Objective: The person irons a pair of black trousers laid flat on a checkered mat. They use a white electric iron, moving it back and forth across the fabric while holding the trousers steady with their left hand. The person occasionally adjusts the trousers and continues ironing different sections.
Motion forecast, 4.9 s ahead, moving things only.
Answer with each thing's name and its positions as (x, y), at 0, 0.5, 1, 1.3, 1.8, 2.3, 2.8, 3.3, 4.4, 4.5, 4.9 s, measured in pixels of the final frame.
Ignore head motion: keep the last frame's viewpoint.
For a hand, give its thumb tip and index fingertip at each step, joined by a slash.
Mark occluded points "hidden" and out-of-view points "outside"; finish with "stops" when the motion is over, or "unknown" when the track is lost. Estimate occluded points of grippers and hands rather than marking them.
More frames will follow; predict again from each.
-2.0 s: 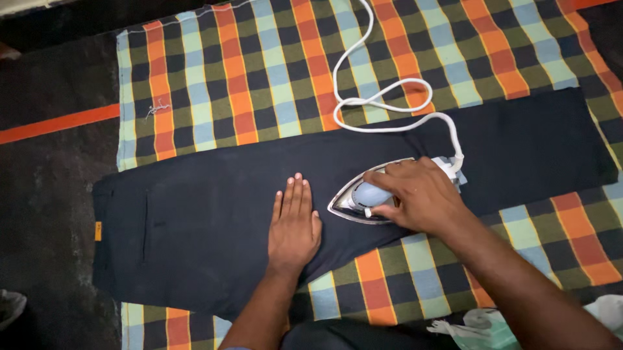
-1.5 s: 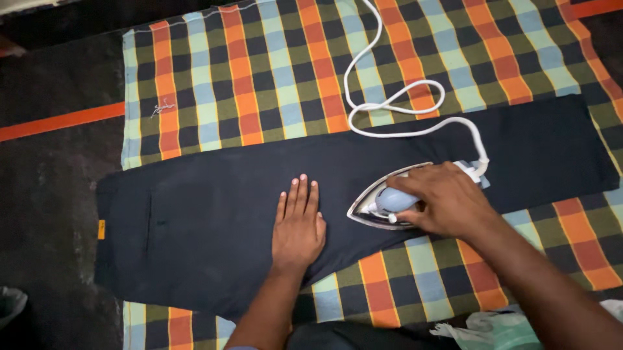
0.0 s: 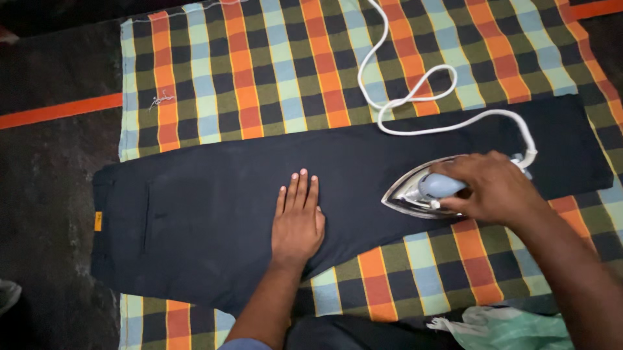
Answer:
white electric iron: (451, 187) (428, 190) (419, 188) (420, 181) (424, 169) (432, 162) (432, 159) (437, 156) (459, 171) (465, 165) (469, 173)
left hand: (317, 209)/(313, 177) (328, 202)/(318, 172) (348, 174)/(335, 149) stops
right hand: (441, 209)/(431, 170) (418, 208)/(411, 170) (405, 202)/(405, 165) (402, 187)/(410, 155) (401, 155)/(426, 130) (409, 149)/(430, 124) (410, 160)/(428, 132) (416, 155)/(432, 124) (455, 193)/(449, 154) (460, 186)/(461, 150) (471, 195)/(466, 158)

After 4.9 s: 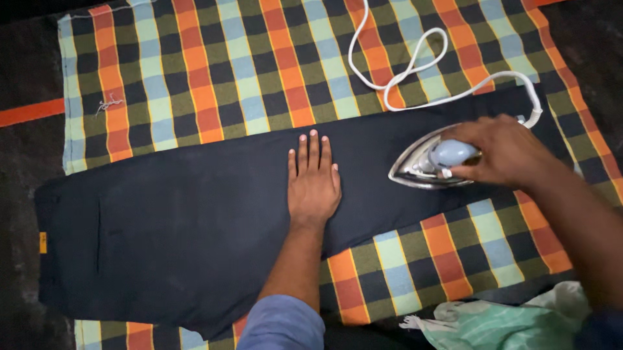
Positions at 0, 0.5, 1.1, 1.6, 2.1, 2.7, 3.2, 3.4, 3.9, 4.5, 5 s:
white electric iron: (455, 156) (462, 153) (470, 159) (438, 179) (472, 175) (421, 184) (438, 188) (453, 182) (480, 167) (480, 165) (487, 146)
right hand: (457, 177)/(451, 141) (448, 165)/(455, 133) (460, 174)/(469, 141) (429, 208)/(429, 168) (471, 201)/(470, 167) (415, 212)/(409, 176) (429, 225)/(421, 180) (446, 217)/(442, 172) (482, 191)/(477, 151) (467, 149)/(526, 130) (496, 156)/(516, 97)

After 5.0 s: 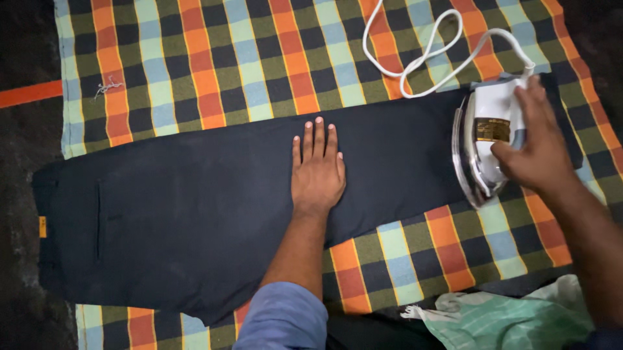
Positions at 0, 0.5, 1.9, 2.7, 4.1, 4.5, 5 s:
white electric iron: (492, 139) (473, 146) (502, 112) (518, 113) (526, 117) (522, 120) (489, 115)
right hand: (501, 150)/(523, 90) (488, 142)/(503, 99) (519, 99)/(545, 58) (536, 94)/(553, 57) (543, 120)/(563, 99) (537, 108)/(558, 90) (505, 99)/(516, 72)

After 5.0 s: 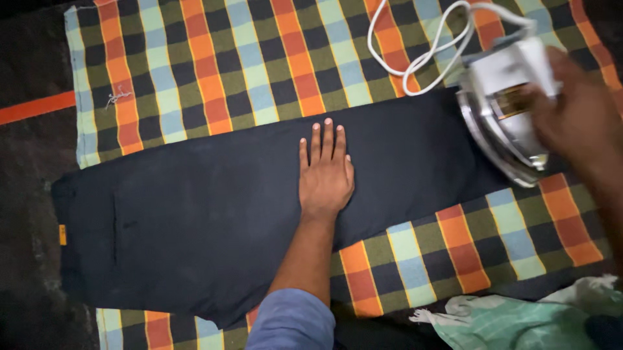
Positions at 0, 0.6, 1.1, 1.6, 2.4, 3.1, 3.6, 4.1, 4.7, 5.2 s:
white electric iron: (510, 109) (460, 131) (496, 123) (494, 120) (503, 118) (519, 113) (535, 117) (547, 109) (560, 117) (563, 97)
left hand: (347, 159)/(338, 127) (347, 157)/(338, 126) (365, 153)/(346, 122) (430, 156)/(408, 119) (432, 159)/(409, 121) (434, 161)/(407, 121) stops
right hand: (528, 91)/(539, 61) (474, 120)/(477, 79) (515, 107)/(527, 66) (503, 105)/(517, 64) (517, 102)/(526, 61) (540, 95)/(549, 56) (555, 103)/(562, 61) (567, 97)/(576, 58) (581, 109)/(590, 66) (584, 86)/(599, 42)

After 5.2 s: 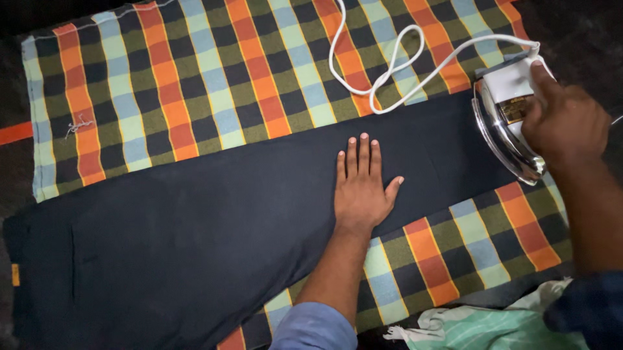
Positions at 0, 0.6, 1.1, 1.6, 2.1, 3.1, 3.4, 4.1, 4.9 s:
white electric iron: (515, 117) (497, 120) (473, 109) (464, 111) (485, 128) (509, 122) (510, 120) (491, 124) (471, 125)
left hand: (400, 178)/(372, 140) (401, 179)/(373, 141) (398, 179)/(373, 141) (391, 175)/(375, 141) (372, 170)/(354, 137) stops
right hand: (531, 106)/(540, 67) (511, 99)/(546, 62) (507, 72)/(556, 68) (495, 82)/(544, 60) (496, 113)/(539, 68) (523, 112)/(530, 67) (523, 110)/(532, 65) (520, 98)/(540, 71) (441, 133)/(457, 103)

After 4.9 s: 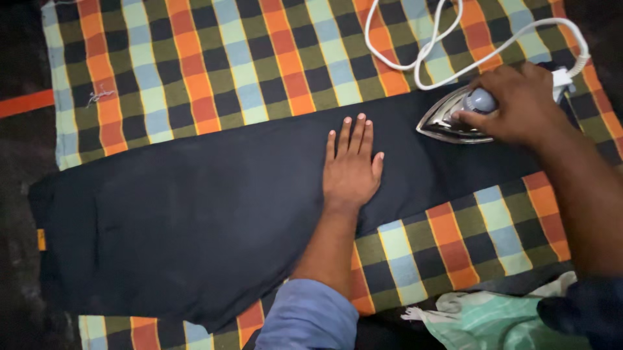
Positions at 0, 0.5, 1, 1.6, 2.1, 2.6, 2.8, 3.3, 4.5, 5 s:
white electric iron: (487, 111) (457, 109) (462, 144) (512, 136) (460, 160) (430, 170) (424, 173) (408, 178) (335, 191) (321, 188)
left hand: (379, 155)/(367, 121) (365, 152)/(362, 121) (368, 150)/(358, 121) (381, 163)/(370, 127) (360, 185)/(350, 147) (343, 206)/(326, 164) (340, 213)/(322, 169) (312, 235)/(292, 191) (249, 273)/(203, 232) (232, 293)/(171, 256)
right hand: (455, 118)/(473, 88) (425, 118)/(432, 93) (441, 172)/(438, 148) (495, 154)/(504, 132) (440, 185)/(440, 159) (405, 201)/(407, 174) (404, 207)/(397, 175) (394, 201)/(386, 176) (322, 227)/(308, 186) (325, 214)/(298, 188)

